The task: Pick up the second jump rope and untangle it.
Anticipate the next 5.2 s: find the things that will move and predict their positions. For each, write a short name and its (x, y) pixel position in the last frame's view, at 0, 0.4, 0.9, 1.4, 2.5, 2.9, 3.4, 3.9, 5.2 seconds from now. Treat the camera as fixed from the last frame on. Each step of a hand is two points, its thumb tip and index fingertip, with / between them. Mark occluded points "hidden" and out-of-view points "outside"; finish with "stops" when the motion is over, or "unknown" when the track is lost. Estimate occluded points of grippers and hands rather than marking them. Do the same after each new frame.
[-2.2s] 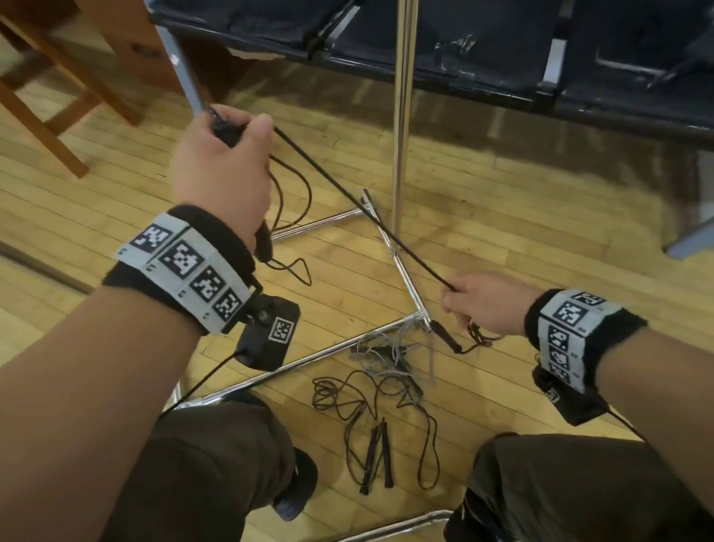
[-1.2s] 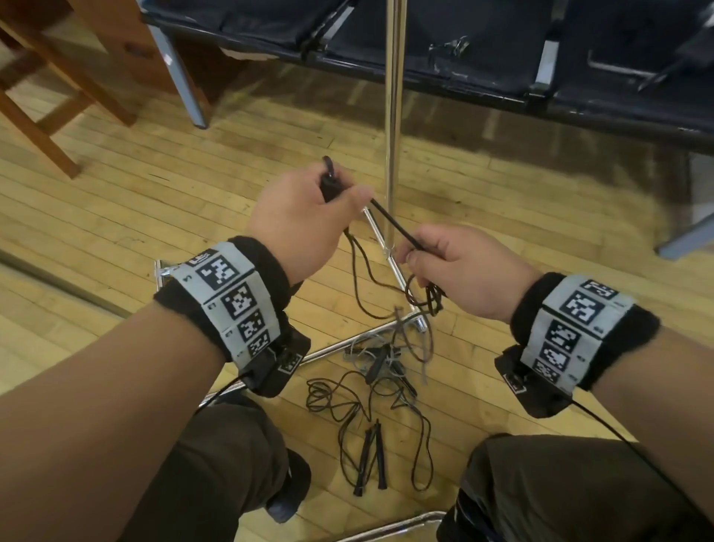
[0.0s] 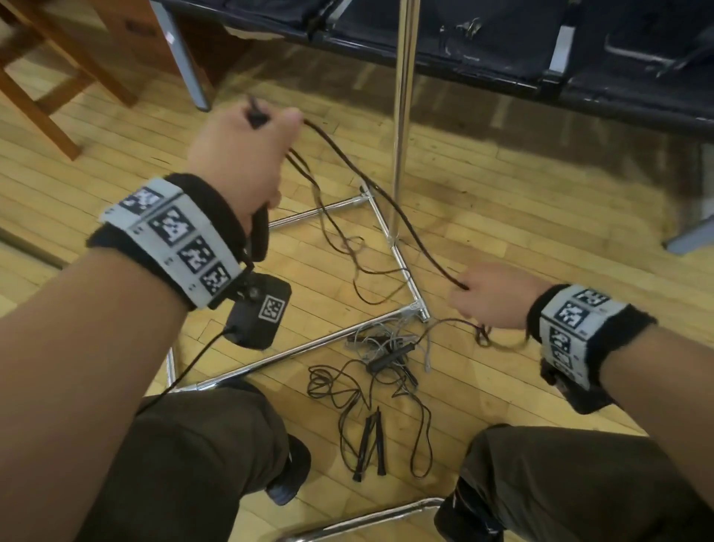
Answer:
black jump rope with thick handles: (307, 184) (351, 230) (310, 183) (372, 242) (386, 258) (335, 209) (385, 267) (415, 269) (261, 203)
left hand: (298, 109)/(293, 128) (374, 188)/(385, 168) (320, 116)/(319, 133) (395, 219)/(411, 197) (418, 257)/(423, 246) (355, 167)/(345, 176) (365, 224)/(360, 221) (469, 308)/(419, 240) (286, 208)/(288, 224)
right hand: (446, 291)/(470, 312) (413, 250)/(424, 274) (426, 241)/(431, 264) (413, 255)/(418, 274) (418, 260)/(420, 270) (464, 242)/(458, 253) (445, 235)/(443, 248) (423, 207)/(404, 202) (271, 195)/(282, 234)

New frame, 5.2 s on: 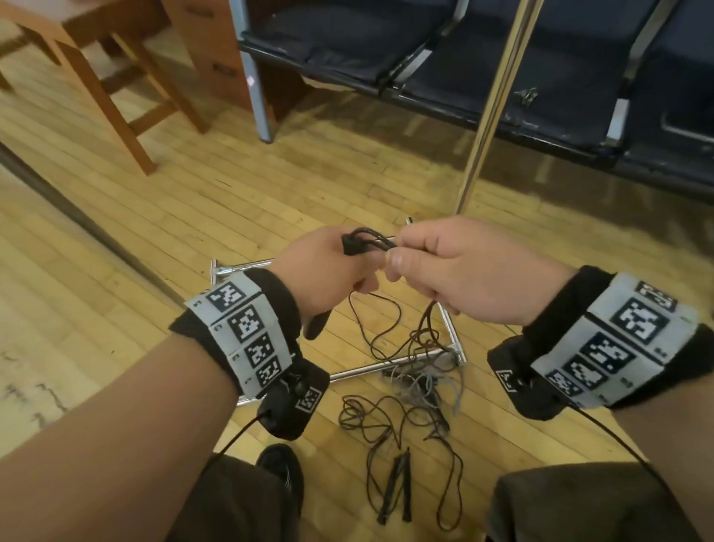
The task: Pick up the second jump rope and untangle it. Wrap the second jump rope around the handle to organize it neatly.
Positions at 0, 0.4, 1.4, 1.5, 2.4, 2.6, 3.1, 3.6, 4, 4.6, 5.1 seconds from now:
black jump rope with thick handles: (368, 251) (379, 259) (417, 234) (421, 244) (423, 318) (423, 320) (424, 314) (402, 262) (410, 302) (465, 333) (412, 314)
left hand: (381, 255)/(381, 269) (384, 277)/(393, 278) (401, 210)/(384, 189) (398, 222)/(385, 198) (402, 329)/(416, 300) (413, 330)/(417, 304) (410, 333)/(420, 303) (394, 286)/(394, 258) (391, 314)/(398, 297) (445, 360)/(469, 333) (390, 329)/(398, 310)
right hand: (390, 250)/(391, 282) (427, 240)/(429, 260) (447, 221)/(436, 249) (451, 227)/(446, 258) (467, 283)/(462, 293) (468, 273)/(460, 283) (467, 264)/(458, 275) (435, 278)/(434, 292) (435, 314)/(434, 324) (467, 281)/(470, 290) (478, 285)/(481, 284)

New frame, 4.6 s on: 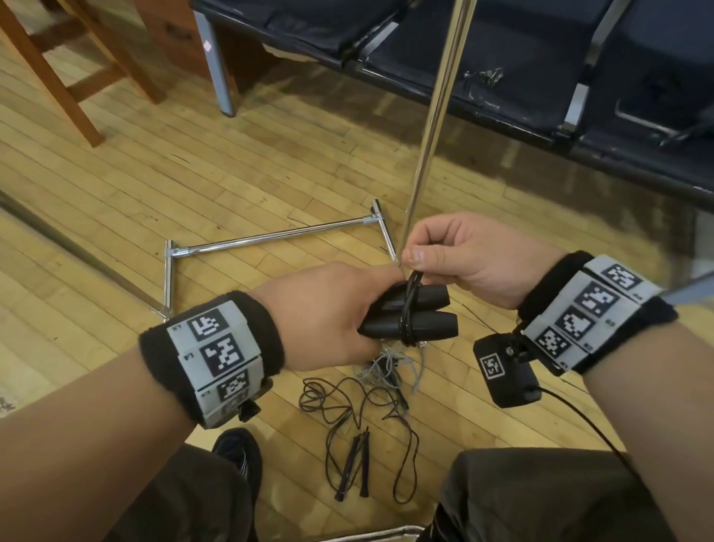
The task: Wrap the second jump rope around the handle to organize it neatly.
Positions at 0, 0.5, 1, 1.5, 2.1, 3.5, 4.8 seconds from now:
black jump rope with thick handles: (399, 313) (352, 295) (390, 327) (401, 339) (341, 238) (347, 243) (307, 210)
left hand: (381, 341)/(402, 313) (335, 310)/(343, 291) (362, 336)/(379, 317) (372, 344)/(390, 328) (326, 259)/(329, 238) (339, 268)/(340, 261) (328, 218)/(314, 260)
right hand: (402, 259)/(407, 269) (409, 263)/(419, 262) (403, 269)/(400, 269) (413, 262)/(409, 265) (362, 285)/(366, 298) (373, 311)/(381, 346) (434, 345)/(450, 354)

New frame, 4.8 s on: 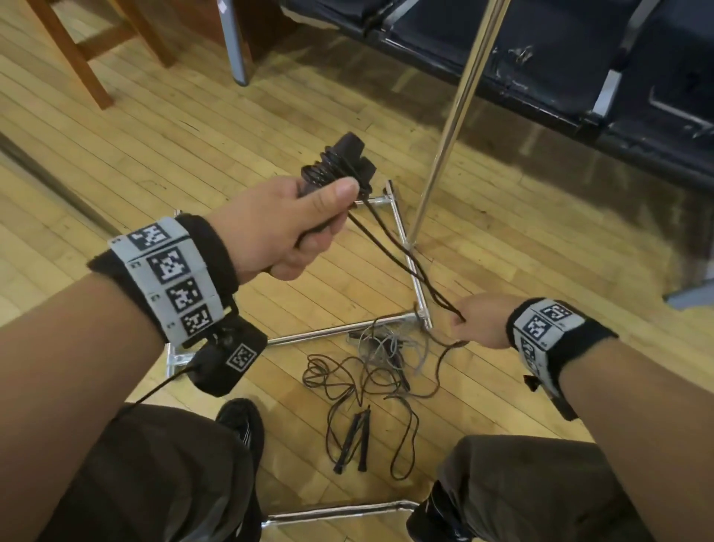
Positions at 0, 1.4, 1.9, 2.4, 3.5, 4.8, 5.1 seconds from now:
black jump rope with thick handles: (329, 181) (403, 305) (427, 323) (394, 244) (420, 332) (379, 324) (384, 294)
left hand: (358, 186)/(337, 232) (426, 332)/(373, 333) (453, 361)/(412, 337) (384, 281)/(371, 279) (397, 344)/(391, 332) (355, 333)/(350, 329) (356, 301)/(350, 292)
right hand: (446, 328)/(462, 338) (416, 313)/(394, 287) (414, 287)/(414, 297) (383, 268)/(395, 292) (405, 293)/(411, 296) (366, 345)/(383, 298) (376, 315)/(383, 297)

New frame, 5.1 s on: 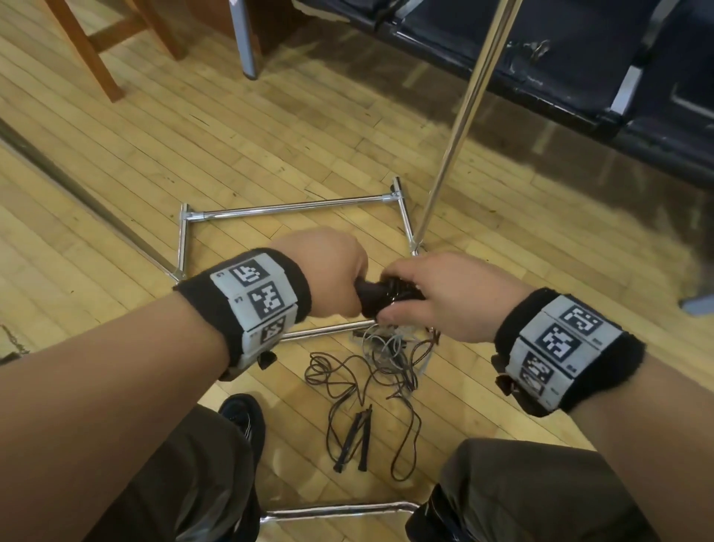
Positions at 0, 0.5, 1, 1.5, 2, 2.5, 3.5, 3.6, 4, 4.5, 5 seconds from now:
black jump rope with thick handles: (386, 294) (379, 217) (385, 223) (412, 239) (412, 235) (410, 236) (382, 219) (381, 219) (374, 203) (429, 333) (388, 281)
left hand: (358, 301)/(351, 291) (424, 267)/(392, 250) (406, 264)/(392, 247) (418, 283)/(415, 245) (422, 280)/(421, 241) (429, 285)/(413, 247) (401, 198)/(404, 224) (397, 203)/(404, 226) (381, 190)/(395, 211) (420, 362)/(426, 331) (391, 303)/(397, 293)
right hand: (377, 316)/(386, 297) (379, 223)/(371, 251) (394, 225)/(402, 275) (437, 195)/(419, 242) (443, 193)/(438, 173) (433, 201)/(421, 174) (417, 212)/(411, 233) (419, 210)/(415, 233) (429, 219)/(433, 235) (431, 325)/(438, 322) (402, 268)/(404, 277)

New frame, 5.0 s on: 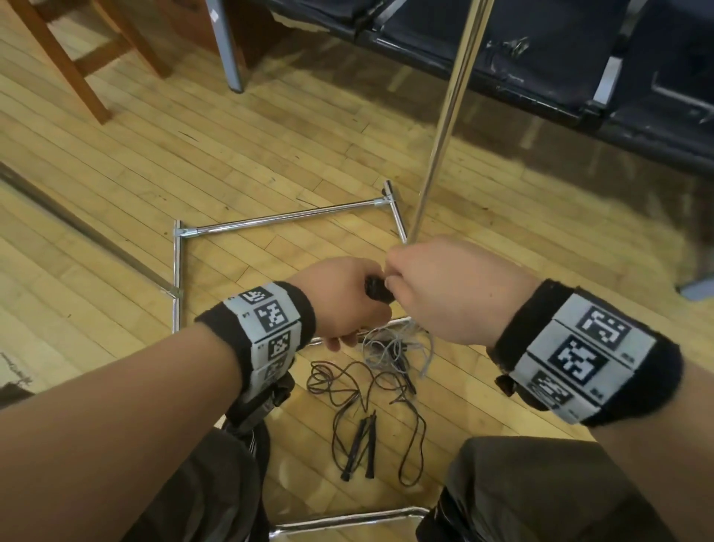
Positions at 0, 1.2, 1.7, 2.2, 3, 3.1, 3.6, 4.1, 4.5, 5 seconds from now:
black jump rope with thick handles: (379, 288) (382, 241) (401, 354) (362, 252) (423, 333) (411, 352) (339, 267) (379, 287) (398, 329) (338, 253)
left hand: (384, 310)/(390, 299) (398, 225)/(399, 245) (394, 377)/(397, 349) (378, 269)/(376, 263) (429, 359)/(418, 342) (411, 379)/(398, 343) (364, 275)/(357, 263) (412, 268)/(407, 275) (392, 345)/(384, 326) (368, 246)/(368, 238)
right hand: (391, 275)/(395, 284) (409, 279)/(416, 307) (396, 297)/(409, 305) (384, 262)/(391, 294) (425, 295)/(429, 306) (403, 303)/(418, 309) (376, 267)/(392, 287) (404, 284)/(415, 309) (402, 274)/(404, 286) (393, 269)/(404, 295)

